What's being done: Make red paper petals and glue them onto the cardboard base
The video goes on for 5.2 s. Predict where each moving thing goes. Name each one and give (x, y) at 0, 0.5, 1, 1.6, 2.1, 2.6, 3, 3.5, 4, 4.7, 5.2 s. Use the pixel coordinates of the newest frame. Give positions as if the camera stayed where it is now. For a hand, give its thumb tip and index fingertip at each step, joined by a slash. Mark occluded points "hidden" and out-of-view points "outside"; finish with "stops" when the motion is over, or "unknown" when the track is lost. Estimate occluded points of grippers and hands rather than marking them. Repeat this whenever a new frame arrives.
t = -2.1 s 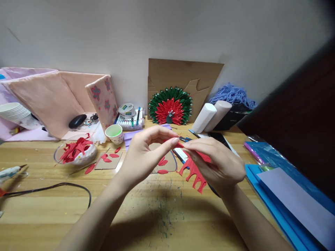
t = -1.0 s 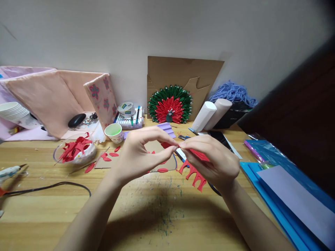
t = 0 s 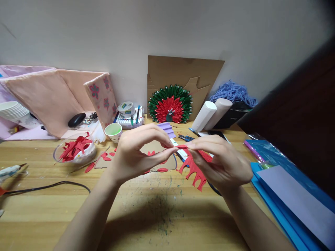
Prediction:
red paper petal: (182, 147) (179, 146) (181, 146) (181, 145) (178, 139) (176, 138) (173, 139) (167, 138) (172, 136) (173, 137) (176, 137)
left hand: (174, 151)/(177, 149) (173, 150)/(172, 146) (173, 149)/(181, 143) (172, 148)/(182, 145) (171, 144)/(172, 129) (173, 138)/(172, 138) (173, 134)/(171, 141) (178, 140)/(175, 144) (169, 131)/(168, 139) (168, 137)/(170, 135) (172, 140)/(175, 135)
right hand: (191, 152)/(189, 148) (191, 152)/(189, 149) (192, 151)/(190, 148) (191, 150)/(189, 148) (191, 145)/(191, 142) (179, 140)/(178, 139) (179, 144)/(178, 140) (181, 144)/(179, 142) (184, 143)/(181, 141) stops

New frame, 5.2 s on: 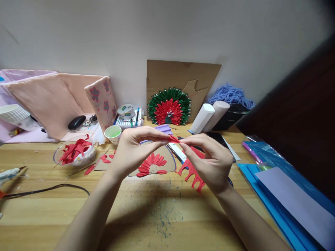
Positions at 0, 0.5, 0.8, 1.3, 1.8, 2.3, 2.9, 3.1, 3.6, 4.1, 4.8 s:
red paper petal: (174, 139) (170, 140) (172, 141) (173, 140) (174, 141) (175, 141) (174, 141) (172, 140) (171, 138) (175, 126) (167, 132)
left hand: (170, 143)/(173, 138) (169, 144)/(171, 136) (169, 144)/(171, 139) (165, 140)/(171, 139) (166, 141)/(173, 136) (166, 139)/(171, 139) (163, 139)/(166, 138) (172, 145)/(171, 129) (165, 133)/(164, 132) (171, 139)/(171, 137) (175, 137)/(175, 141)
right hand: (183, 145)/(181, 144) (181, 148)/(180, 146) (182, 146)/(181, 145) (182, 147)/(182, 145) (183, 148)/(183, 145) (184, 147)/(183, 145) (185, 149)/(184, 146) (184, 149)/(184, 146) (184, 147)/(182, 144) (182, 134)/(183, 134) (175, 142)/(175, 140)

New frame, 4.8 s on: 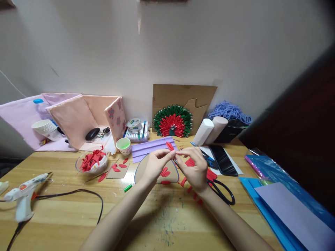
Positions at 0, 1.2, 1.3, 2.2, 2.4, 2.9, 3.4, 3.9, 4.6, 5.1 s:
red paper petal: (171, 147) (170, 176) (169, 177) (168, 176) (169, 177) (166, 177) (170, 176) (169, 176) (128, 181) (116, 182)
white hot glue gun: (25, 191) (25, 191) (25, 191) (25, 191) (25, 191) (25, 191) (25, 191) (25, 191) (25, 191) (46, 193)
left hand: (177, 152)/(177, 155) (148, 185)/(149, 189) (142, 186)/(143, 193) (139, 188)/(141, 193) (139, 189)/(141, 192) (140, 189)/(141, 194) (140, 190)/(141, 195) (139, 190)/(141, 193) (93, 192)/(97, 190) unknown
right hand: (177, 156)/(177, 154) (172, 176)/(173, 176) (171, 177)/(172, 177) (170, 178)/(170, 178) (171, 178)/(170, 176) (170, 181)/(166, 178) (177, 175)/(174, 173) (173, 177)/(171, 177) (133, 182)/(132, 184) (118, 187)/(117, 187)

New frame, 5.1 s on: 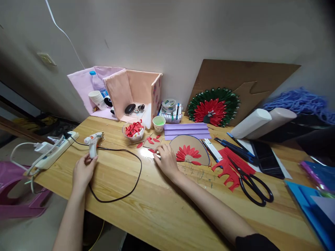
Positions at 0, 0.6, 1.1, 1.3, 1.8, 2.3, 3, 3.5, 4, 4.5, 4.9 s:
white hot glue gun: (109, 142) (140, 150) (226, 160) (224, 167) (218, 162) (219, 162) (219, 163) (190, 148) (100, 146) (102, 141) (102, 137)
right hand: (155, 154)/(154, 154) (159, 182)/(154, 162) (222, 169)/(215, 178) (221, 175)/(221, 189) (218, 173)/(215, 178) (218, 172)/(220, 182) (219, 174)/(221, 184) (188, 161)/(179, 165) (100, 164)/(98, 156) (155, 153)/(156, 153) (156, 151)/(155, 153)

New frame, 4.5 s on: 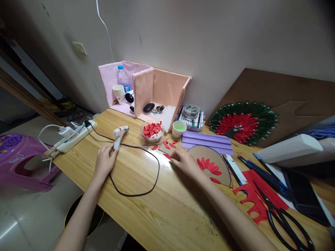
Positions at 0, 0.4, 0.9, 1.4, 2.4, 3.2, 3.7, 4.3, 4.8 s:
red paper petal: (167, 156) (168, 156) (192, 164) (221, 173) (220, 172) (217, 172) (217, 172) (216, 171) (223, 175)
left hand: (118, 149)/(116, 144) (149, 153)/(152, 148) (205, 163)/(206, 164) (213, 159)/(214, 161) (212, 156)/(214, 158) (212, 155)/(214, 158) (213, 155)/(214, 158) (212, 155)/(214, 157) (214, 158)/(215, 160)
right hand: (172, 159)/(172, 159) (172, 157)/(172, 159) (232, 176)/(232, 179) (227, 174)/(227, 178) (226, 175)/(226, 178) (221, 174)/(223, 177) (221, 173)/(222, 176) (220, 173)/(221, 176) (233, 176)/(234, 178)

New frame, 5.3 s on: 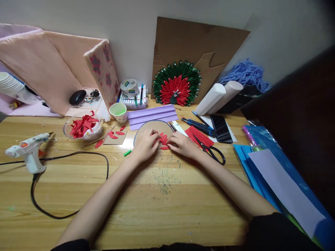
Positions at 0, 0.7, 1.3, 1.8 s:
left hand: (159, 140)/(162, 140) (157, 138)/(160, 137) (139, 139)/(143, 139) (138, 143)/(141, 143)

